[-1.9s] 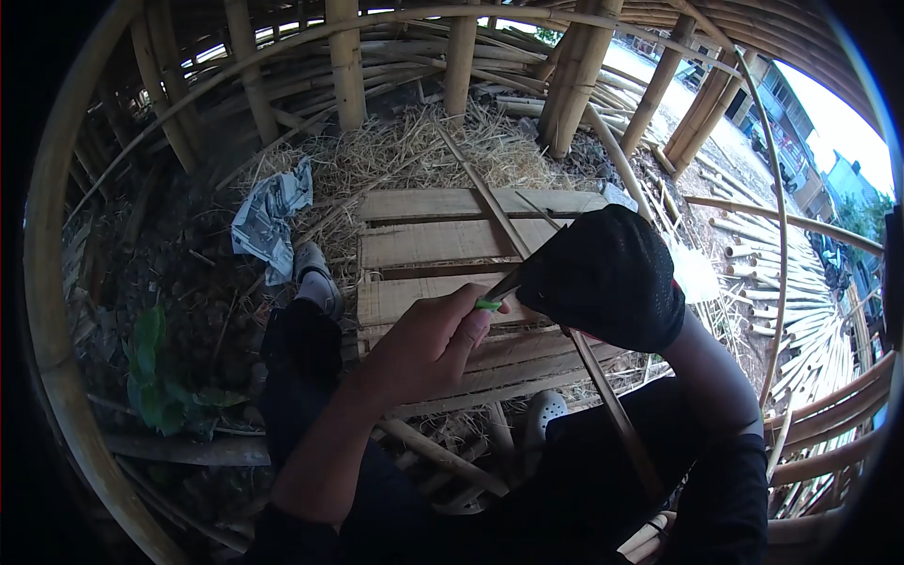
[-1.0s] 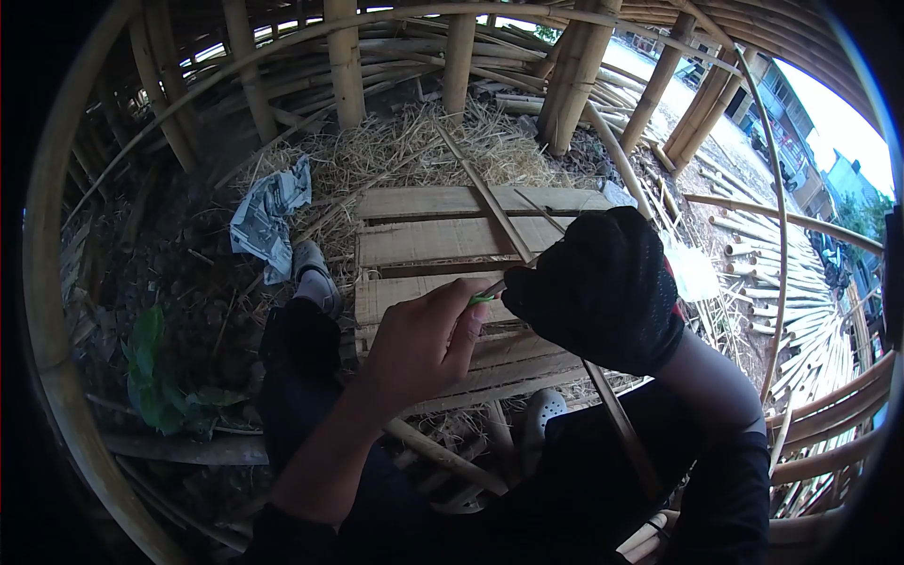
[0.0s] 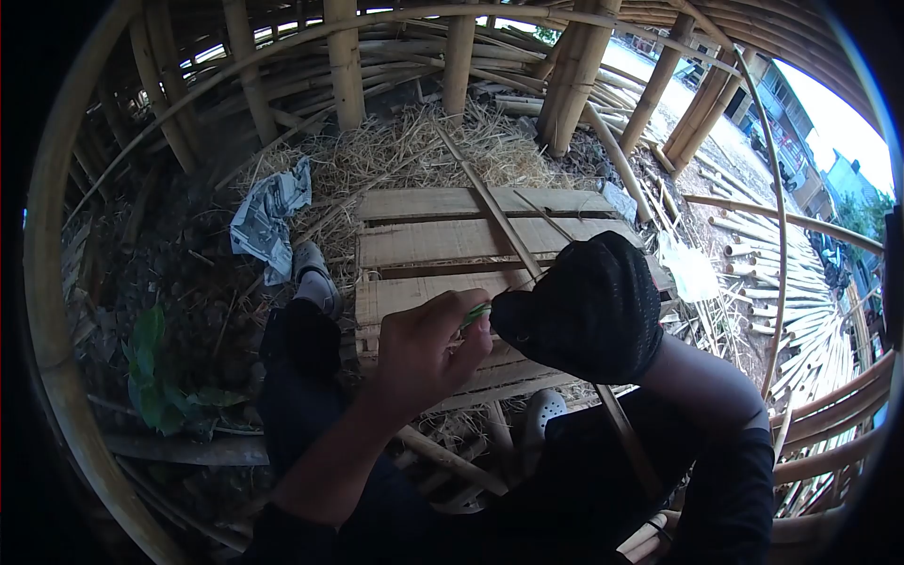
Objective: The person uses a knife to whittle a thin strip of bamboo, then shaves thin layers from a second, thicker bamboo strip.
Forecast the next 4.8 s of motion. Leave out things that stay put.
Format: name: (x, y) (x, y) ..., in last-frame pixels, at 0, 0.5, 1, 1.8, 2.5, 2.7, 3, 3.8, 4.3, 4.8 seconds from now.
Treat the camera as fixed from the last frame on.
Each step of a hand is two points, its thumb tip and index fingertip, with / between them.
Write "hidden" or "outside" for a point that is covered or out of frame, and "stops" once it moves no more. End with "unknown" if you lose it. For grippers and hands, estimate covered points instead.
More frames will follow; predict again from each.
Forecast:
green-handled knife: (479, 312) (480, 287) (482, 276) (488, 284) (479, 288) (469, 279) (441, 278) (444, 271) (431, 263) (432, 272)
left hand: (483, 316)/(483, 299) (453, 285)/(465, 262) (469, 287)/(468, 265) (482, 298)/(477, 279) (484, 295)/(482, 286) (478, 284)/(475, 289) (458, 271)/(452, 307) (444, 271)/(430, 324) (422, 264)/(416, 330) (419, 277)/(416, 343)
right hand: (515, 317)/(525, 308) (547, 280)/(550, 262) (540, 282)/(540, 262) (527, 288)/(517, 269) (522, 302)/(521, 279) (519, 280)/(524, 258) (537, 235)/(546, 217) (519, 245)/(538, 231) (519, 251)/(535, 235) (518, 253)/(534, 237)

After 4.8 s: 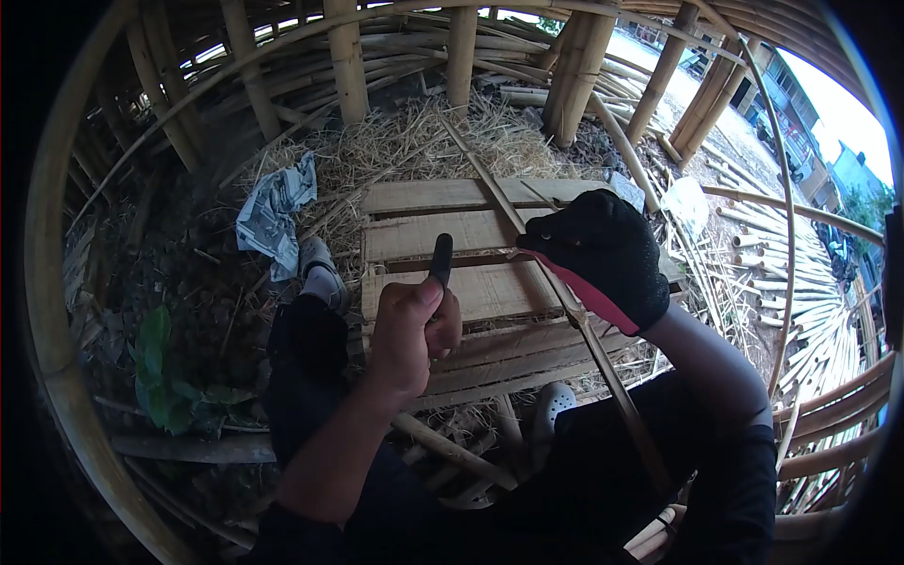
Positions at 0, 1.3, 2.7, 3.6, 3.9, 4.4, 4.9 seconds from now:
green-handled knife: (439, 266) (449, 249) (486, 248) (551, 217) (517, 263) (483, 298) (480, 312)
long wide bamboo strip: (576, 318) (576, 318) (576, 318) (493, 285) (478, 293) (477, 308) (471, 328)
left hand: (426, 271)/(423, 338) (448, 255)/(448, 299) (479, 297)/(474, 253) (480, 306)/(496, 319) (448, 311)/(464, 330) (443, 338)/(450, 369) (445, 347)/(452, 382)
right hand: (527, 245)/(543, 228) (513, 286)/(529, 290) (486, 310)/(474, 290) (571, 238)/(565, 225) (545, 282)/(534, 271) (507, 312)/(514, 304) (510, 317)/(509, 314)

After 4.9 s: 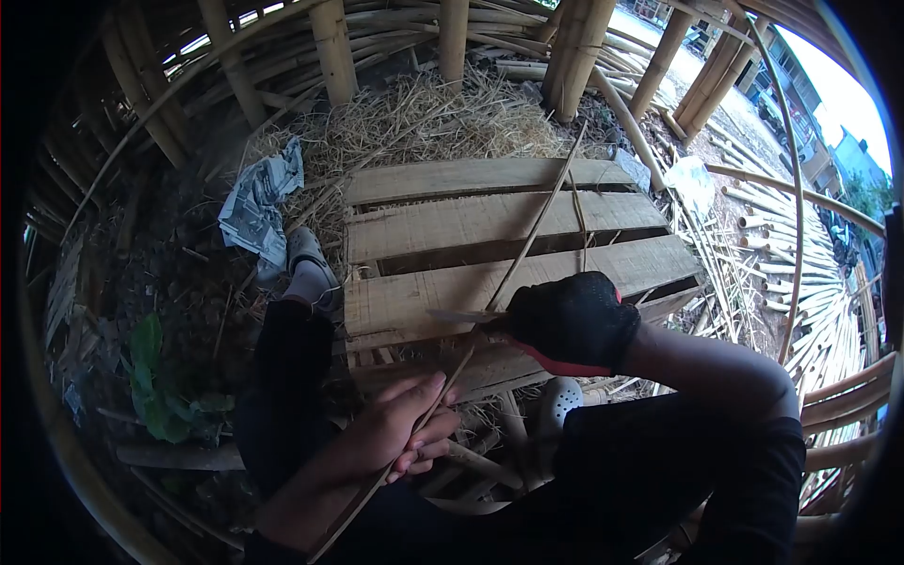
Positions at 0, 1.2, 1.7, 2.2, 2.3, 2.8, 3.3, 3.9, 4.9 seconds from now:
green-handled knife: (480, 318) (535, 195) (531, 255) (522, 286) (523, 286) (474, 276) (467, 278) (500, 263) (583, 236)
long wide bamboo strip: (470, 346) (458, 325) (442, 323) (421, 306) (421, 308) (426, 306) (426, 306) (428, 301) (421, 282)
left hand: (440, 367)/(450, 407) (435, 343)/(449, 375) (439, 376)/(418, 334) (396, 398)/(372, 333) (387, 399)/(367, 340) (290, 316)/(292, 308) (293, 274)/(287, 265) (424, 334)/(413, 285) (394, 281)/(435, 288)
right hand: (515, 324)/(514, 318) (562, 216)/(540, 210) (536, 259)/(518, 222) (525, 308)/(523, 214) (525, 306)/(525, 211) (488, 287)/(466, 259) (490, 287)/(470, 259) (514, 274)/(508, 253) (586, 239)/(601, 247)

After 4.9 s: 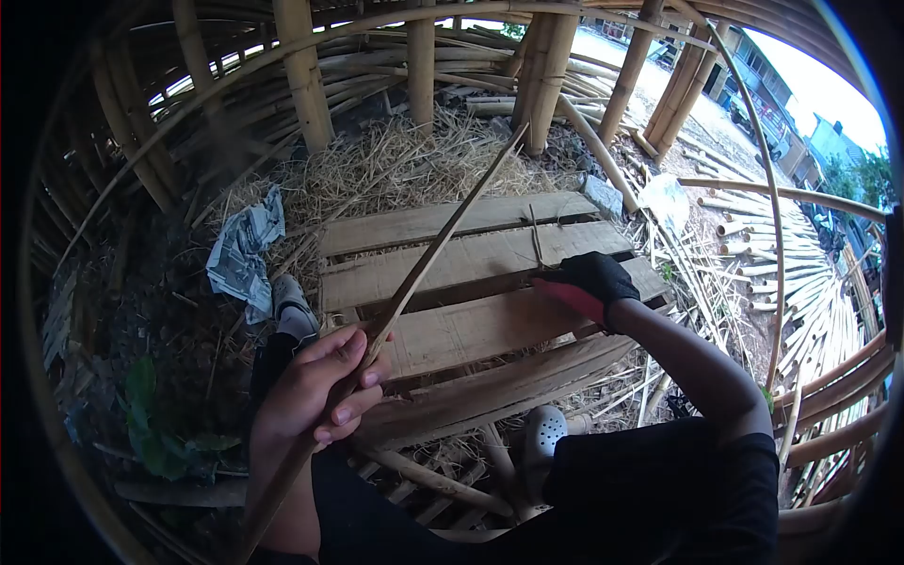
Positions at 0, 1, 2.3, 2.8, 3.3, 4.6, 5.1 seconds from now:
green-handled knife: (542, 271) (611, 262) (556, 180) (581, 219) (602, 255) (493, 355) (491, 331)
long wide bamboo strip: (381, 329) (421, 352) (421, 351) (420, 351) (422, 358) (478, 371) (472, 373)
thin whittled bamboo strip: (537, 240) (611, 236) (624, 270) (624, 270) (624, 270) hidden hidden
left hand: (355, 330)/(392, 335) (406, 354)/(435, 358) (403, 354)/(426, 357) (407, 359)/(425, 357) (409, 361)/(433, 363) (455, 370)/(474, 396) (452, 374)/(468, 404)
right hand: (544, 275)/(563, 280) (621, 257)/(633, 256) (562, 188)/(568, 193) (557, 146)/(571, 150) (618, 257)/(629, 256) (522, 359)/(541, 351) (516, 346)/(502, 330)

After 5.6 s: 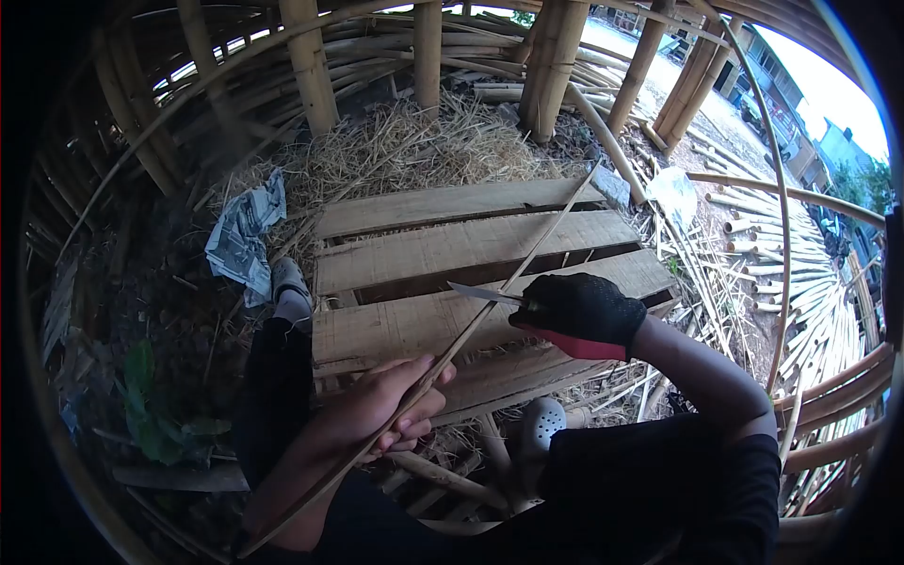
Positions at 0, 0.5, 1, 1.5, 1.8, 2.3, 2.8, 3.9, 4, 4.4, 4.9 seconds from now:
green-handled knife: (506, 299) (501, 300) (505, 284) (502, 284) (496, 294) (487, 350) (484, 354) (482, 375) (485, 365) (505, 269) (467, 306)
long wide bamboo strip: (446, 359) (450, 361) (449, 370) (439, 369) (430, 362) (443, 343) (434, 343) (433, 357) (440, 345) (437, 332) (508, 378)
left hand: (428, 350)/(445, 381) (433, 355)/(447, 386) (434, 357)/(450, 390) (424, 358)/(441, 390) (415, 353)/(431, 387) (438, 359)/(454, 354) (430, 360)/(443, 367) (445, 381)/(448, 386) (449, 377)/(454, 376) (442, 338)/(428, 311) (489, 324)/(495, 310)
right hand: (520, 318)/(529, 307) (524, 306)/(518, 281) (524, 266)/(522, 258) (524, 268)/(521, 258) (514, 280)/(527, 277) (499, 361)/(538, 330) (496, 366)/(530, 338) (511, 386)/(524, 355) (511, 380)/(521, 347) (520, 313)/(502, 292) (487, 344)/(495, 319)

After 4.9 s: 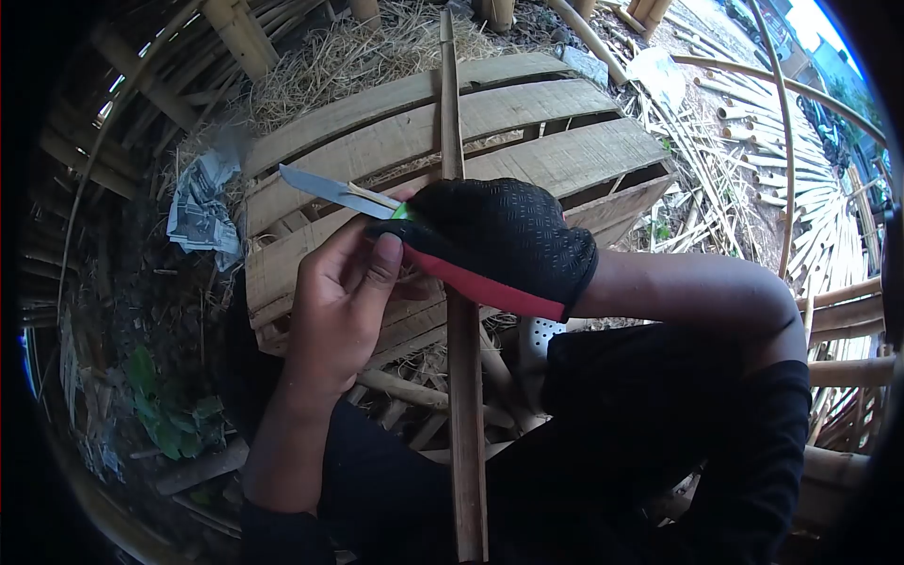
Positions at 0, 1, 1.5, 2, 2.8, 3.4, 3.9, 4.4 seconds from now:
green-handled knife: (379, 206) (344, 208) (332, 213) (308, 202) (273, 317) (323, 321) (285, 318) (373, 329)
thin pale bamboo shaving: hidden hidden hidden hidden (380, 185) (336, 250) (325, 246) (427, 295)
left hand: (398, 224)/(417, 204) (337, 205)/(350, 203) (330, 218)/(342, 218) (298, 196)/(323, 198) (385, 295)/(386, 268) (397, 329)/(405, 310) (357, 308)/(366, 302) (447, 353)/(441, 329)
right hand: (406, 250)/(426, 216) (511, 388)/(534, 370) (465, 395)/(485, 382) (548, 370)/(569, 354) (464, 346)/(426, 313) (463, 397)/(435, 369) (464, 250)/(464, 207) (421, 330)/(426, 241)

